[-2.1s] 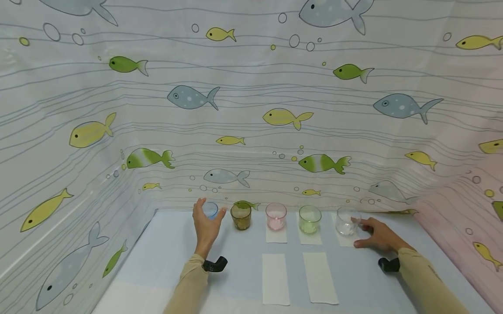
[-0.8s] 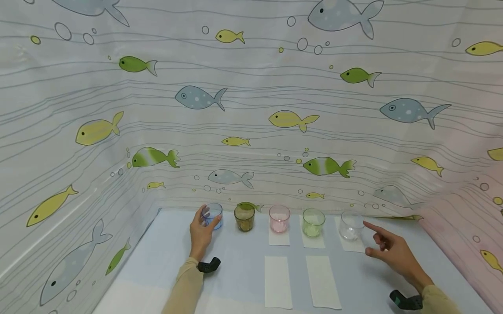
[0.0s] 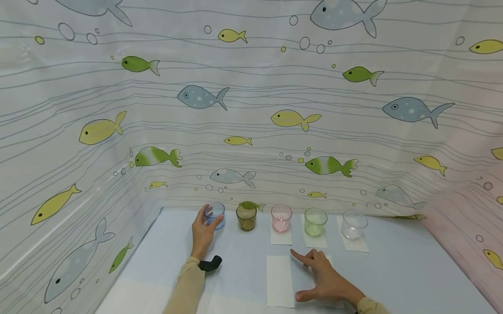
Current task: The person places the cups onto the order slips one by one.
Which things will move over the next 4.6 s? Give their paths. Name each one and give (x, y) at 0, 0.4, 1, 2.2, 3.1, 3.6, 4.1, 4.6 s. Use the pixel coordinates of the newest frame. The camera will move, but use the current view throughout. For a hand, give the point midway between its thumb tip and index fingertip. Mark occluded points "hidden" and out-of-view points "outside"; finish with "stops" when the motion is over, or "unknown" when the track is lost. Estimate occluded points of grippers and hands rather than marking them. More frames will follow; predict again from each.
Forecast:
blue glass cup: (215, 216) (215, 216) (215, 215) (223, 218) (273, 244) (284, 261) (283, 267) (285, 271)
left hand: (210, 210) (210, 210) (210, 210) (216, 215) (269, 241) (281, 259) (280, 265) (282, 267)
right hand: (289, 274) (286, 278) (284, 278) (284, 281) (283, 281) (287, 286) stops

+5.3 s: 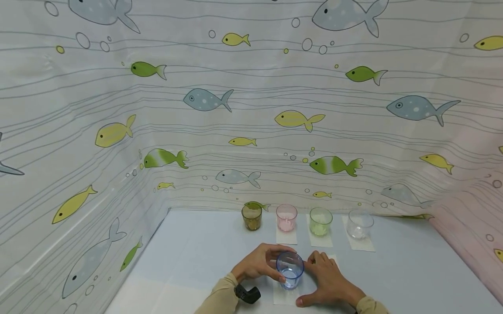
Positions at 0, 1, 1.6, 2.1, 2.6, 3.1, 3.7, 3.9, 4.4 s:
left hand: (286, 266) (288, 268) (245, 221) (234, 212) (247, 210) stops
right hand: (292, 284) (293, 285) (291, 282) (293, 283) (294, 285) (298, 281) (329, 271) (333, 276) (332, 277)

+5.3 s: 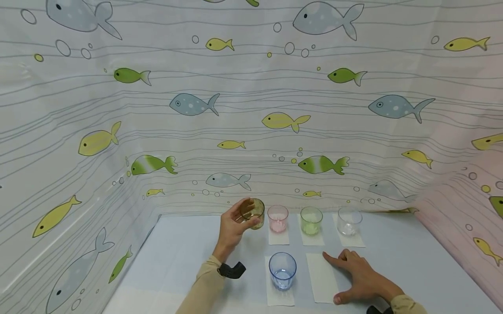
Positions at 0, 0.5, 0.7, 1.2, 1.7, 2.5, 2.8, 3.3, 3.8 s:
brown glass cup: (252, 213) (273, 218) (287, 226) (321, 254) (330, 262) (333, 269) (327, 268) stops
left hand: (249, 210) (271, 216) (286, 225) (321, 252) (330, 261) (335, 268) (331, 266) stops

